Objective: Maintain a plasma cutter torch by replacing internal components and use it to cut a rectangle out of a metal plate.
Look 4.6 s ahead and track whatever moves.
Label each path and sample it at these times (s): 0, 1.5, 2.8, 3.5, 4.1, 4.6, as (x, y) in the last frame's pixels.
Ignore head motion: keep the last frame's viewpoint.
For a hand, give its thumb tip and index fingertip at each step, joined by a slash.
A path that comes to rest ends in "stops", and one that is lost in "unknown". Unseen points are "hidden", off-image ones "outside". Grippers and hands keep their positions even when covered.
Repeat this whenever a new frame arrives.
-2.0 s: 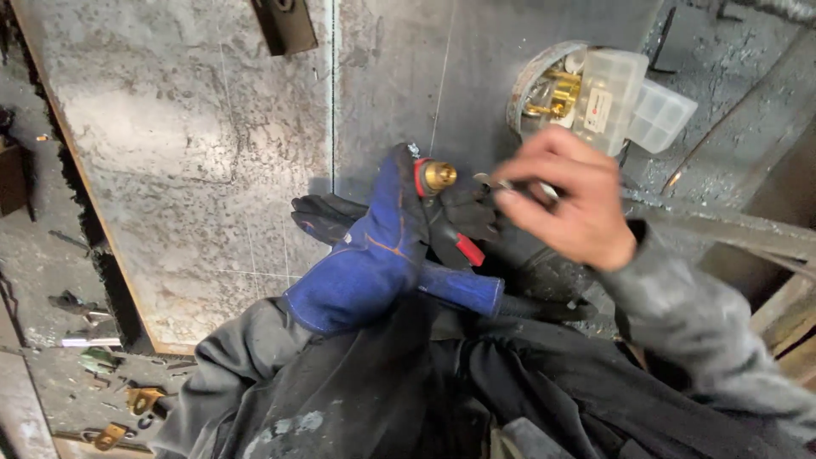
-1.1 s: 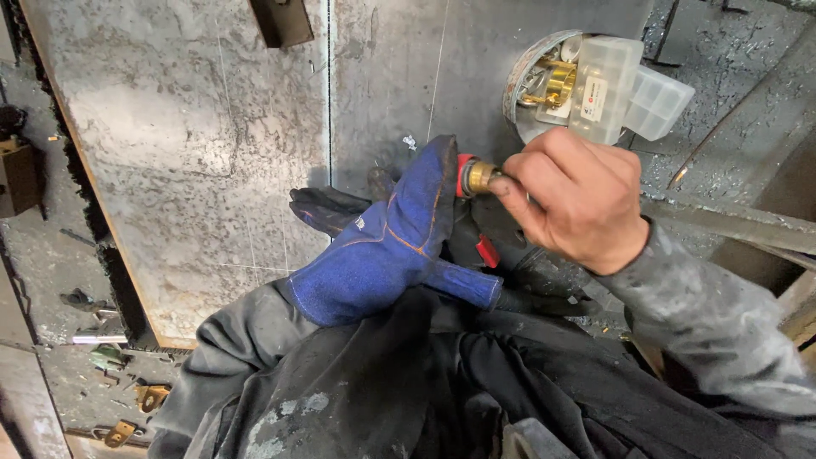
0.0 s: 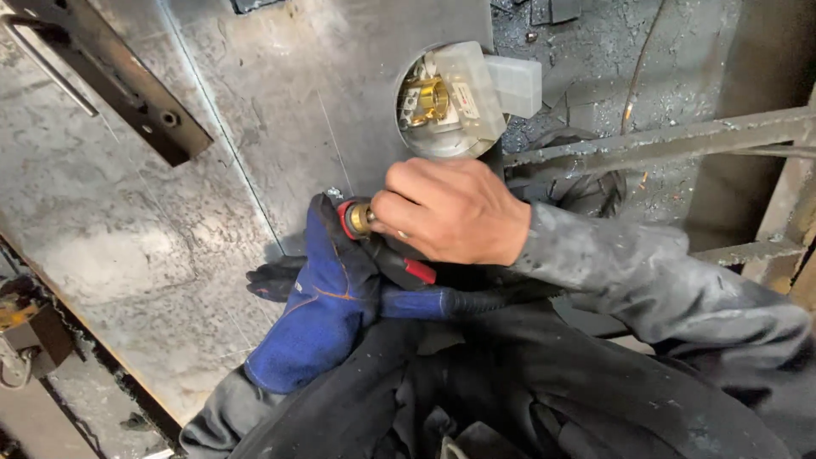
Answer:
plasma cutter torch: (351, 219) (342, 230) (367, 264) (361, 240) (364, 241) (377, 237)
small silver electrode: (372, 219) (372, 234) (401, 253) (408, 225) (403, 240) (412, 247)
small flat metal wrench: hidden (376, 224) hidden hidden (416, 207) (414, 227)
left hand: (362, 222)/(375, 213) (391, 296)/(385, 237) (423, 287)/(425, 258) (390, 294)/(419, 230) (349, 270)/(417, 249) (383, 257)/(418, 245)
right hand: (376, 231)/(389, 208) (386, 231)/(385, 218) (393, 264)/(380, 233) (420, 218)/(382, 192) (427, 208)/(407, 197) (417, 225)/(401, 217)

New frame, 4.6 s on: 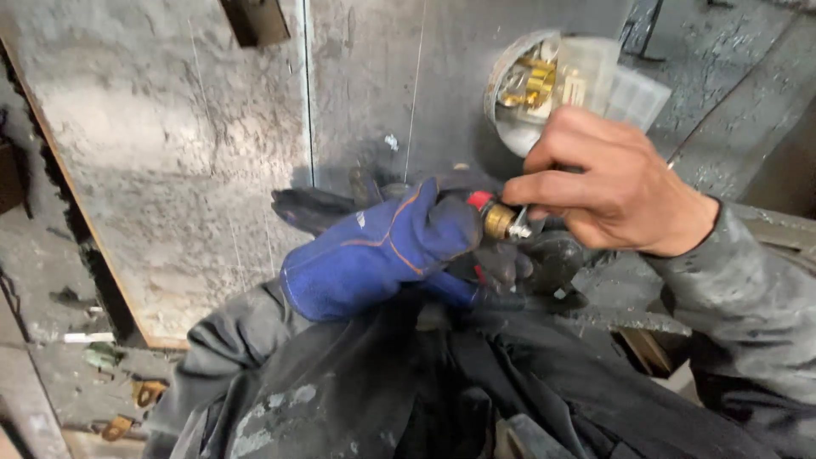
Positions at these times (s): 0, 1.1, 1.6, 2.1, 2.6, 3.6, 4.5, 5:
plasma cutter torch: (485, 208) (505, 211) (522, 214) (527, 225) (530, 214) (492, 214) (497, 204) (494, 197)
small silver electrode: (520, 231) (540, 235) (541, 234) (553, 253) (556, 224) (542, 227) (540, 215) (546, 205)
small flat metal wrench: (524, 210) hidden hidden hidden (565, 214) hidden (548, 229) (544, 220)
left hand: (492, 231)/(519, 230) (504, 234)/(521, 242) (516, 248)/(535, 256) (522, 222)/(537, 231) (524, 214)/(539, 226) (502, 239)/(506, 234) (502, 227)/(514, 225) (520, 223)/(536, 228)
right hand: (524, 210)/(516, 196) (516, 246)/(537, 201) (559, 182)/(542, 190) (527, 260)/(549, 208) (557, 234)/(551, 206) (534, 232)/(537, 233) (541, 235)/(526, 185) (546, 230)/(525, 202)

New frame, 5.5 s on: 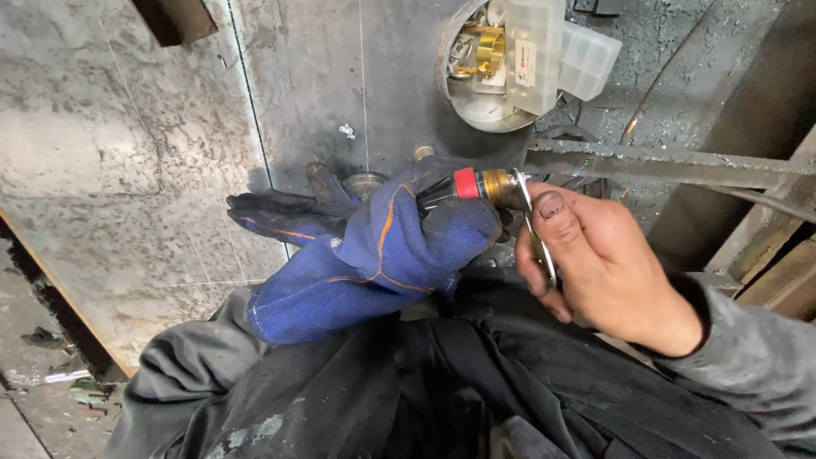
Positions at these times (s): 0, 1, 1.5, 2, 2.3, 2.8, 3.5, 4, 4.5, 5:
plasma cutter torch: (465, 184) (457, 174) (450, 164) (448, 170) (444, 171) (433, 182) (427, 181) (428, 161) (402, 175) (379, 166)
small silver electrode: (522, 180) (514, 174) (500, 168) (496, 176) (495, 178) (482, 187) (475, 189) (472, 162) (412, 109) (384, 100)
small flat metal wrench: (538, 232) (541, 183) (515, 160) (493, 167) (494, 181) (479, 196) (461, 188) (451, 183) (534, 70) (481, 94)
left hand: (487, 220)/(515, 194) (475, 194)/(483, 195) (457, 166)/(485, 180) (448, 169)/(482, 179) (471, 242)/(472, 178) (453, 192)/(472, 182) (450, 212)/(467, 200) (410, 158)/(471, 187) (352, 109)/(417, 144) (324, 105)/(382, 125)
right hand: (551, 205)/(514, 238) (511, 177)/(516, 157) (535, 171)/(505, 137) (508, 189)/(485, 119) (502, 196)/(480, 132) (473, 203)/(462, 142) (478, 200)/(468, 156) (487, 163)/(466, 156) (559, 78)/(568, 83) (570, 93)/(581, 86)

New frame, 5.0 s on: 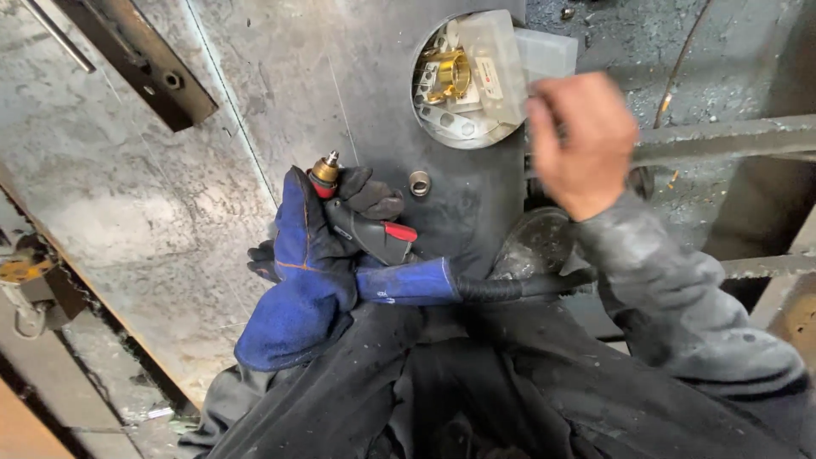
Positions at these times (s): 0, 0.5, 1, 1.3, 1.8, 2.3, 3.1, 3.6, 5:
plasma cutter torch: (342, 214) (339, 214) (339, 210) (341, 214) (344, 218) (361, 152) (350, 156) stops
small silver electrode: (333, 157) (333, 158) (328, 154) (331, 156) (337, 160) (372, 107) (361, 105) stops
small clear plastic case: (546, 57) (567, 61) (550, 76) (473, 125) (463, 136) stops
larger labelled clear plastic case: (493, 66) (493, 66) (493, 66) (493, 66) (493, 66) (544, 71) (485, 194) (447, 201) (412, 209)
left hand: (285, 170)/(341, 177) (293, 174)/(363, 175) (291, 171)/(361, 172) (289, 166)/(344, 175) (295, 164)/(353, 183) (372, 155)/(377, 170) (463, 251)/(462, 144) (467, 239)/(446, 150) (473, 254)/(480, 220)
right hand: (530, 108)/(538, 100) (574, 71)/(602, 41) (569, 94)/(585, 62) (485, 141)/(497, 103) (517, 93)/(541, 68) (565, 97)/(562, 87) (538, 199)/(553, 127) (478, 229)/(490, 203) (458, 260)/(443, 216)

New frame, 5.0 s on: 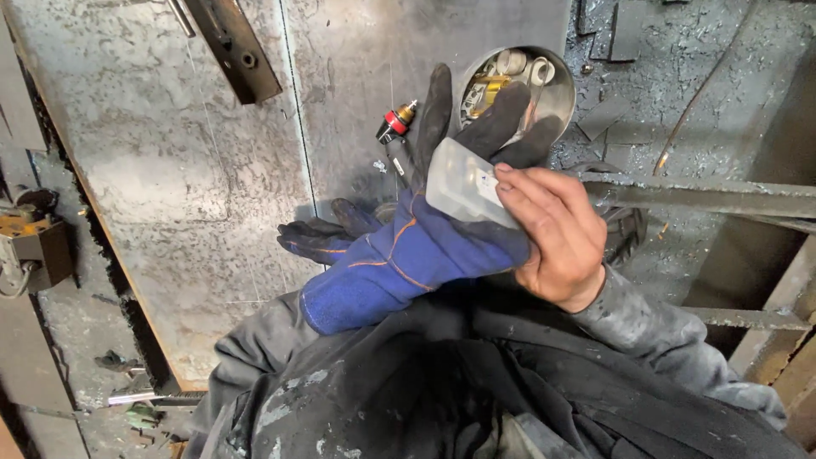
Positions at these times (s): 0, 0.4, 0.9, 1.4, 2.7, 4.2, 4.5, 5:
larger labelled clear plastic case: (472, 186) (487, 208) (487, 234) (482, 176) (476, 162) (433, 191) (449, 205) (477, 238)
left hand: (508, 242)/(517, 215) (525, 245)/(520, 208) (499, 289)/(525, 222) (478, 263)/(505, 208) (473, 236)/(486, 200) (436, 200)/(459, 116) (478, 214)/(496, 188) (474, 260)/(488, 211)
right hand: (521, 221)/(510, 186) (489, 250)/(492, 182) (511, 242)/(510, 204) (531, 218)/(520, 201) (486, 218)/(514, 201) (549, 252)/(562, 246) (466, 261)/(491, 200) (493, 258)/(509, 230)

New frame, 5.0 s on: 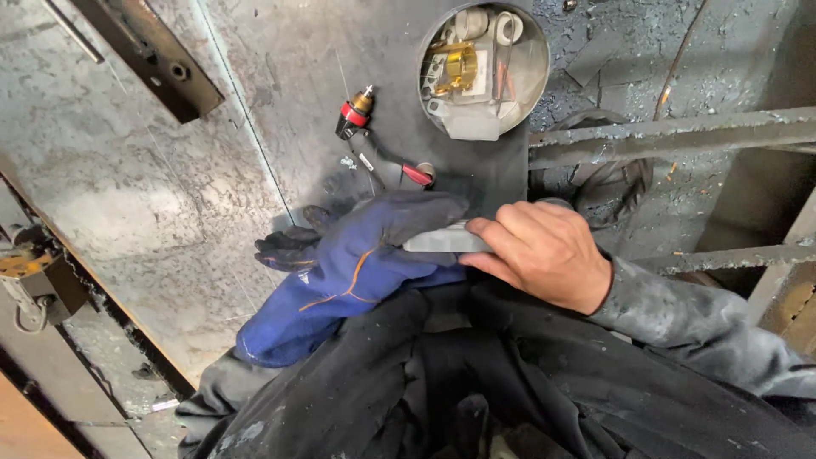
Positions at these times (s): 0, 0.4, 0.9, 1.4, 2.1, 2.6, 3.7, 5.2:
plasma cutter torch: (363, 148) (363, 148) (362, 136) (366, 142) (375, 158) (361, 178) (401, 211) (341, 275)
small silver electrode: (369, 91) (369, 91) (368, 85) (371, 85) (389, 101) (413, 142) hidden hidden
larger labelled clear plastic case: (449, 238) (526, 115) (482, 71) (501, 75) stops
silver torch nozzle: hidden hidden hidden hidden hidden (546, 181) (470, 189) (371, 272)
left hand: (447, 266)/(457, 208) (401, 183)/(383, 155) (389, 148)/(369, 160) (385, 149)/(382, 169) (392, 170)/(397, 174) (419, 230)/(413, 198) (444, 269)/(427, 218) (407, 269)/(413, 250)
right hand: (468, 260)/(481, 228) (557, 138)/(581, 111) (520, 72)/(532, 45) (468, 242)/(483, 223) (467, 295)/(476, 269) (538, 193)/(519, 170) (463, 201)/(470, 169) (375, 291)/(408, 252)

